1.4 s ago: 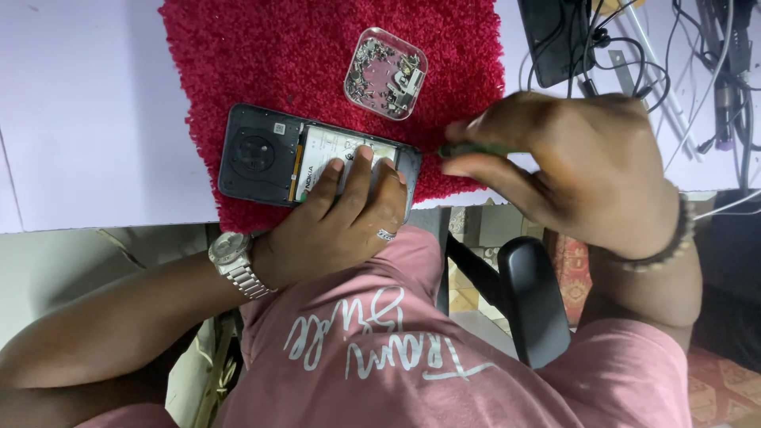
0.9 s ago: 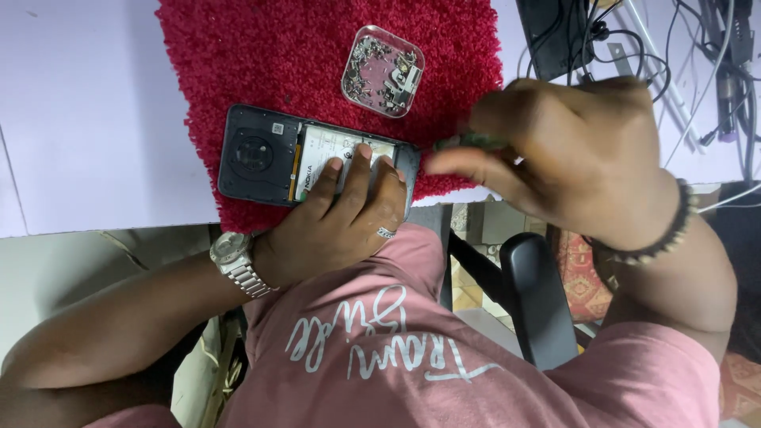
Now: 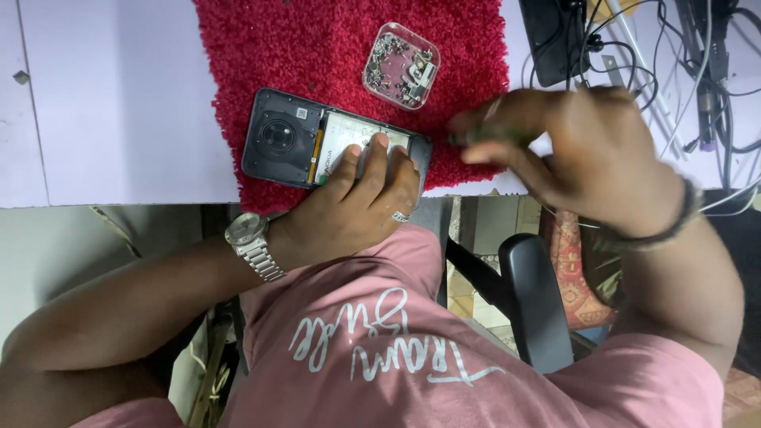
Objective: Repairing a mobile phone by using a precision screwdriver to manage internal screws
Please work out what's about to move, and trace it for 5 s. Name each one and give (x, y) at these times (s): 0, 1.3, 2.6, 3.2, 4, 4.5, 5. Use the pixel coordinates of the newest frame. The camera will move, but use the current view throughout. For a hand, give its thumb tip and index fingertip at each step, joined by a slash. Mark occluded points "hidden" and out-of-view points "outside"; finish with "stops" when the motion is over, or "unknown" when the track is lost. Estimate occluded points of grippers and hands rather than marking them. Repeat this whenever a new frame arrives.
green precision screwdriver: (490, 134) (467, 34) outside (489, 8) (466, 10) outside (483, 22)
right hand: (465, 162)/(463, 139) (448, 56)/(426, 8) outside (472, 34)/outside (455, 28)/outside outside (462, 24)/(453, 4)

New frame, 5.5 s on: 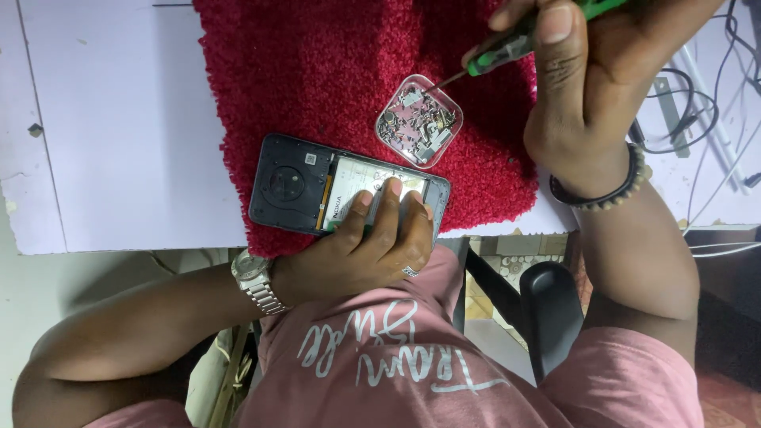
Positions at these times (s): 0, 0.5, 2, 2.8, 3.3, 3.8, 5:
green precision screwdriver: (523, 42) (511, 48) (511, 130) (497, 154) (507, 160) (463, 242) (453, 269)
opened Nokia phone: (350, 191) (348, 193) (333, 196) (330, 200) (335, 198) (336, 189) (339, 192)
left hand: (417, 222)/(419, 203) (417, 227)/(417, 204) (411, 228)/(393, 201) (396, 214)/(391, 210) (405, 221)/(393, 206) (403, 286)/(374, 178) (414, 273)/(378, 179)
right hand: outside (564, 8)/outside (555, 99)/(591, 32) (532, 134)/(570, 83) (526, 155)/(508, 91) (488, 249)/(501, 212) (440, 304)/(476, 271)

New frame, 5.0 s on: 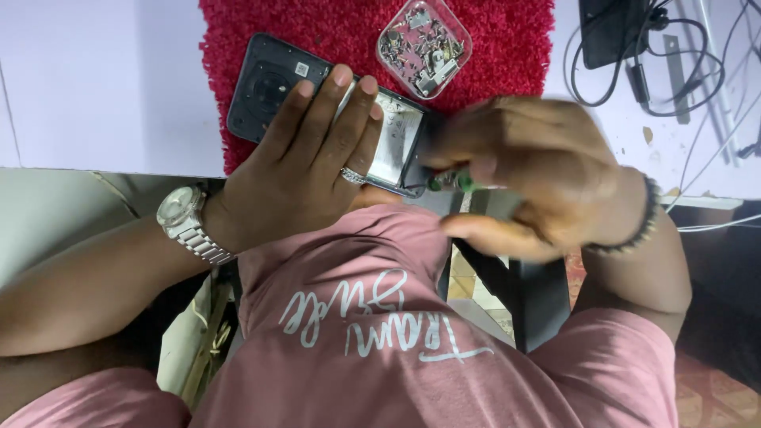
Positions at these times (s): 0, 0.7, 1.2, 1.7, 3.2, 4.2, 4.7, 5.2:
green precision screwdriver: (458, 181) (489, 190) (438, 223) (621, 124) (565, 32) outside outside outside
left hand: (406, 215)/(379, 104) (407, 202)/(373, 107) (408, 201)/(373, 110) (409, 203)/(375, 102) (405, 209)/(378, 107) (379, 158)/(377, 103) (380, 152)/(377, 104) (402, 206)/(378, 107)
right hand: (437, 225)/(485, 175) (438, 212)/(521, 155) (403, 239)/(454, 227) (621, 122)/(721, 33) outside outside outside outside

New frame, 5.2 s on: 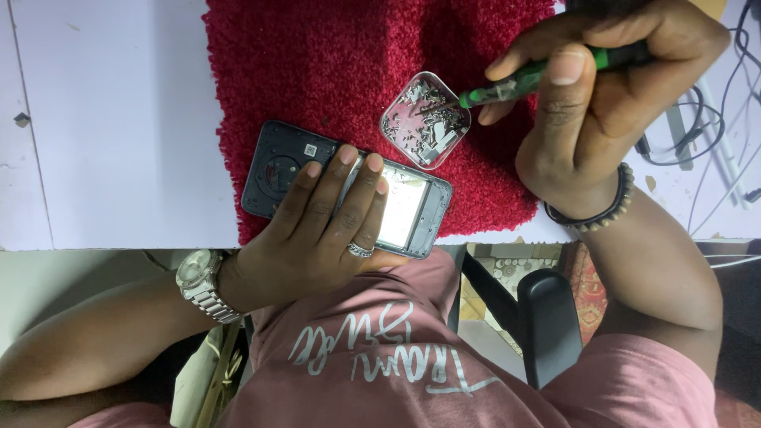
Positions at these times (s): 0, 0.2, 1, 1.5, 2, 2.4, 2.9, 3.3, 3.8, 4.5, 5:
green precision screwdriver: (529, 80) (541, 93) (480, 167) (474, 177) (474, 180) (464, 185) (379, 173) (385, 163) (331, 241) (304, 240) (298, 255)
opened Nokia phone: (347, 189) (346, 188) (343, 196) (343, 192) (342, 194) (339, 195) (333, 200) (339, 196) (334, 198) (328, 199) (324, 203)
left hand: (407, 271)/(382, 182) (409, 282)/(380, 178) (363, 189)/(359, 201) (368, 189)/(359, 201) (367, 192)/(360, 200) (389, 225)/(358, 194) (304, 260)/(291, 173) (308, 259)/(297, 168) (308, 256)/(296, 171) (280, 206)/(290, 179) (286, 206)/(295, 169)
right hand: (577, 51)/(605, 43) (593, 69)/(624, 57) (538, 145)/(573, 116) (532, 162)/(572, 129) (535, 166)/(571, 128) (519, 171)/(554, 142) (376, 145)/(358, 139) (383, 159)/(355, 152) (312, 298)/(386, 250) (309, 293)/(338, 254) (287, 309)/(325, 269)

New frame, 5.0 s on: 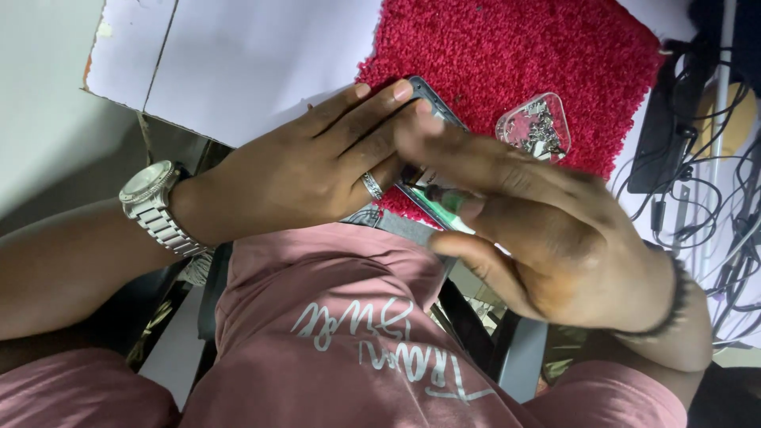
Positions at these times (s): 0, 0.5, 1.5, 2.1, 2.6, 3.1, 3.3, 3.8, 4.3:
green precision screwdriver: (455, 202) (672, 114) (639, 85) (628, 91) (647, 88) (659, 86) (649, 88) (553, 84) (527, 95)
opened Nokia phone: (432, 170) (446, 167) (447, 166) (448, 166) (447, 165) (448, 166) (446, 168) (447, 167) (440, 166)
left hand: (390, 160)/(420, 128) (399, 158)/(426, 128) (395, 176)/(427, 161) (395, 174)/(428, 160) (393, 166)/(428, 160) (396, 171)/(428, 162) (394, 168)/(427, 164) (397, 168)/(421, 126) (393, 181)/(378, 156)
right hand: (430, 249)/(472, 224) (657, 150)/(623, 88) (604, 63)/outside (588, 68)/outside (603, 64)/outside (643, 54)/outside (641, 62)/outside (527, 61)/(648, 43) (500, 81)/(605, 57)

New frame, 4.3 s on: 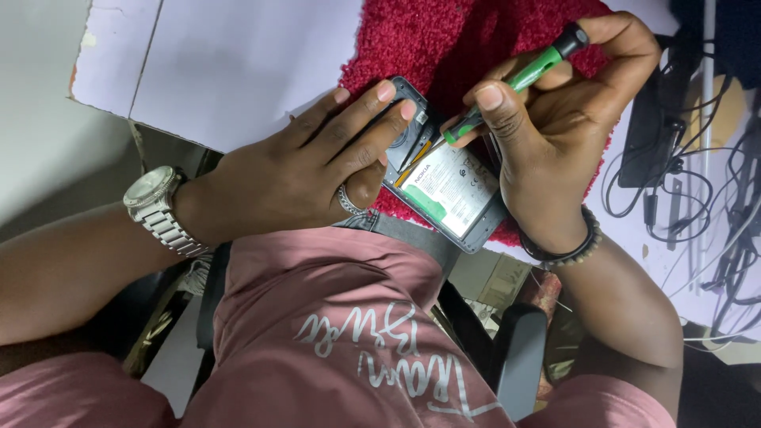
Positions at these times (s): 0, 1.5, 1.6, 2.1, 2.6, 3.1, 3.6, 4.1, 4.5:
green precision screwdriver: (505, 90) hidden (436, 190) (452, 175) (464, 168) (615, 128) (634, 74) (606, 91) (624, 95)
opened Nokia phone: (426, 165) (421, 150) (422, 160) (420, 172) (425, 168) (420, 167) (435, 160) stops
left hand: (379, 181)/(364, 157) (379, 177)/(387, 143) (376, 183)/(380, 145) (383, 182)/(407, 124) (380, 179)/(372, 153) (381, 178)/(395, 129) (395, 169)/(428, 161) (381, 160)/(401, 148) (382, 163)/(404, 145)
right hand: (479, 78)/(579, 49) (417, 208)/(405, 182) (399, 212)/(489, 170) (439, 187)/(404, 128) (418, 207)/(484, 141) (531, 123)/(505, 121) (661, 63)/(686, 76) (612, 86)/(668, 68) (594, 86)/(669, 33)

